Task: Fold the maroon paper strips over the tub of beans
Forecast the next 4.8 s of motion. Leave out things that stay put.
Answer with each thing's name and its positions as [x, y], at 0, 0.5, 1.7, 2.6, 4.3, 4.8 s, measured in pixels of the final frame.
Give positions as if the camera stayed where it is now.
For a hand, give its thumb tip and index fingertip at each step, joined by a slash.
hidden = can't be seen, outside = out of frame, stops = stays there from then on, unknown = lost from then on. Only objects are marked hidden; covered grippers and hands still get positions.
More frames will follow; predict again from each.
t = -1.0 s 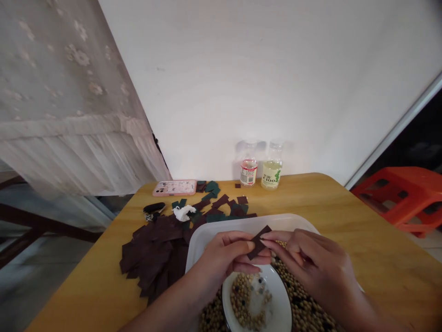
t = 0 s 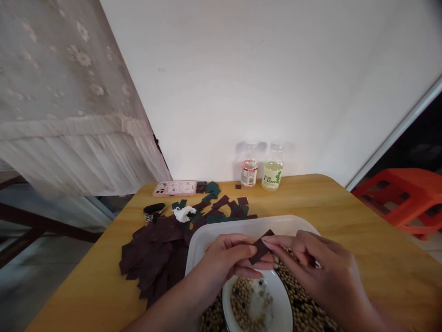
maroon paper strip: [261, 247] [261, 247] [253, 245] [250, 239] stops
left hand: [260, 249]/[264, 250] [260, 250]/[267, 249] [256, 244]/[258, 245] [254, 238]/[254, 245] [258, 234]/[253, 242] [257, 234]/[254, 243]
right hand: [276, 246]/[299, 274] [278, 243]/[300, 273] [276, 242]/[278, 255] [274, 242]/[269, 244] unknown

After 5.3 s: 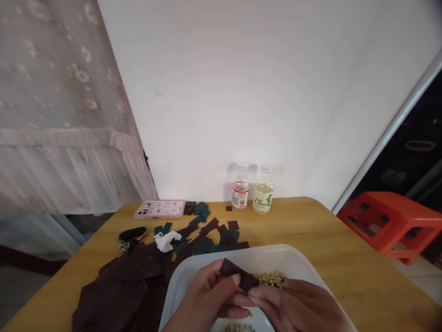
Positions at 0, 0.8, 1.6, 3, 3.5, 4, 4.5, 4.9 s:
maroon paper strip: [240, 276] [241, 278] [241, 281] [241, 281] [241, 282] [240, 281] [240, 282] [244, 288]
left hand: [249, 274]/[245, 282] [250, 278]/[248, 284] [248, 277]/[245, 284] [247, 278]/[248, 285] [249, 282]/[249, 287] [249, 281]/[248, 289] [249, 282]/[248, 288] [251, 286]/[251, 292]

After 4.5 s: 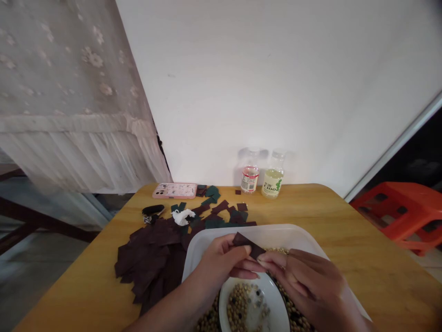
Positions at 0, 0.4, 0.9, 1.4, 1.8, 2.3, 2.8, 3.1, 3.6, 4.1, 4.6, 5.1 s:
maroon paper strip: [250, 247] [254, 252] [254, 249] [255, 243] [258, 246] [261, 250] [260, 248] [258, 246] [263, 250] [263, 250] [267, 260] [269, 265]
left hand: [259, 247]/[257, 253] [261, 250]/[259, 256] [260, 256]/[256, 249] [255, 251]/[252, 244] [262, 255]/[258, 250] [263, 259]/[255, 251] [261, 251]/[253, 245] [259, 249]/[255, 246] [262, 252]/[259, 250] [259, 252]/[258, 249] [262, 258]/[263, 255] [266, 265]/[268, 262]
right hand: [273, 261]/[267, 269] [274, 262]/[265, 263] [275, 260]/[270, 266] [269, 269]/[260, 271] [269, 263]/[260, 265] [273, 259]/[280, 280] [270, 254]/[293, 275] [268, 257]/[291, 276] [273, 254]/[299, 277] [275, 258]/[307, 290] [277, 255]/[312, 289] [277, 256]/[314, 291]

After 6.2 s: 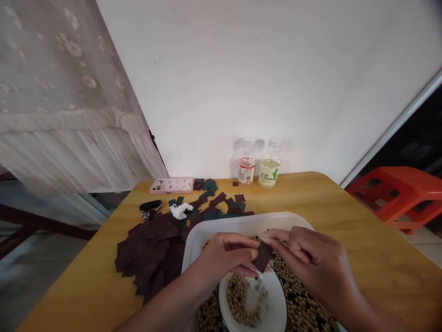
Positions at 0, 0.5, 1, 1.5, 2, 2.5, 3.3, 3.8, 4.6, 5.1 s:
maroon paper strip: [264, 253] [262, 249] [262, 246] [259, 244] [259, 241] [258, 241] [258, 241] [258, 242] [262, 251] [256, 243]
left hand: [263, 253]/[264, 249] [259, 250]/[260, 247] [260, 248]/[260, 244] [258, 245]/[259, 244] [257, 243]/[257, 240] [256, 242]/[254, 238] [257, 242]/[255, 239] [257, 243]/[258, 240] [261, 249]/[261, 246] [255, 243]/[256, 241]
right hand: [274, 241]/[306, 270] [272, 242]/[306, 271] [274, 241]/[306, 271] [272, 242]/[307, 272] [273, 242]/[308, 272] [272, 245]/[306, 275] [273, 240]/[310, 269] [277, 233]/[314, 262] [271, 234]/[310, 254] [268, 233]/[302, 249]

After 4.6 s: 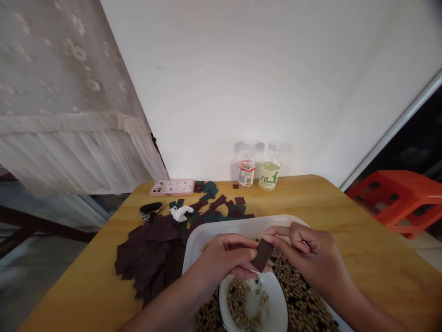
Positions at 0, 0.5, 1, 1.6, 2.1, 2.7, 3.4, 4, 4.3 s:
maroon paper strip: [263, 254] [257, 245] stops
left hand: [262, 251]/[262, 249] [256, 245]/[256, 244] [255, 243]/[258, 245] [253, 241]/[254, 243] stops
right hand: [272, 237]/[311, 257] [269, 236]/[303, 252] [268, 235]/[303, 252] [267, 238]/[301, 253] [266, 236]/[302, 252] [267, 238]/[301, 256] [265, 241]/[293, 257] [271, 240]/[305, 265] [272, 242]/[306, 270]

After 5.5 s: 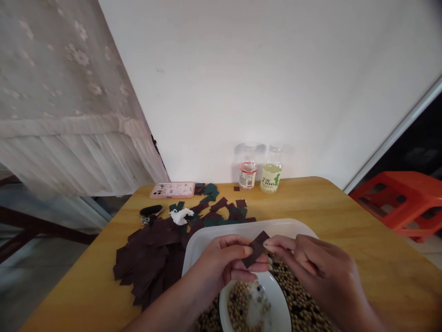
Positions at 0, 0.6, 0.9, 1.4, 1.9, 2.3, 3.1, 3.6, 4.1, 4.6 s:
maroon paper strip: [256, 249] [250, 246] stops
right hand: [276, 249]/[310, 281] [269, 253]/[300, 282] [270, 261]/[273, 273] [273, 256]/[300, 288] [271, 257]/[301, 293] [271, 257]/[298, 293] [272, 255]/[300, 288] [272, 256]/[305, 294] stops

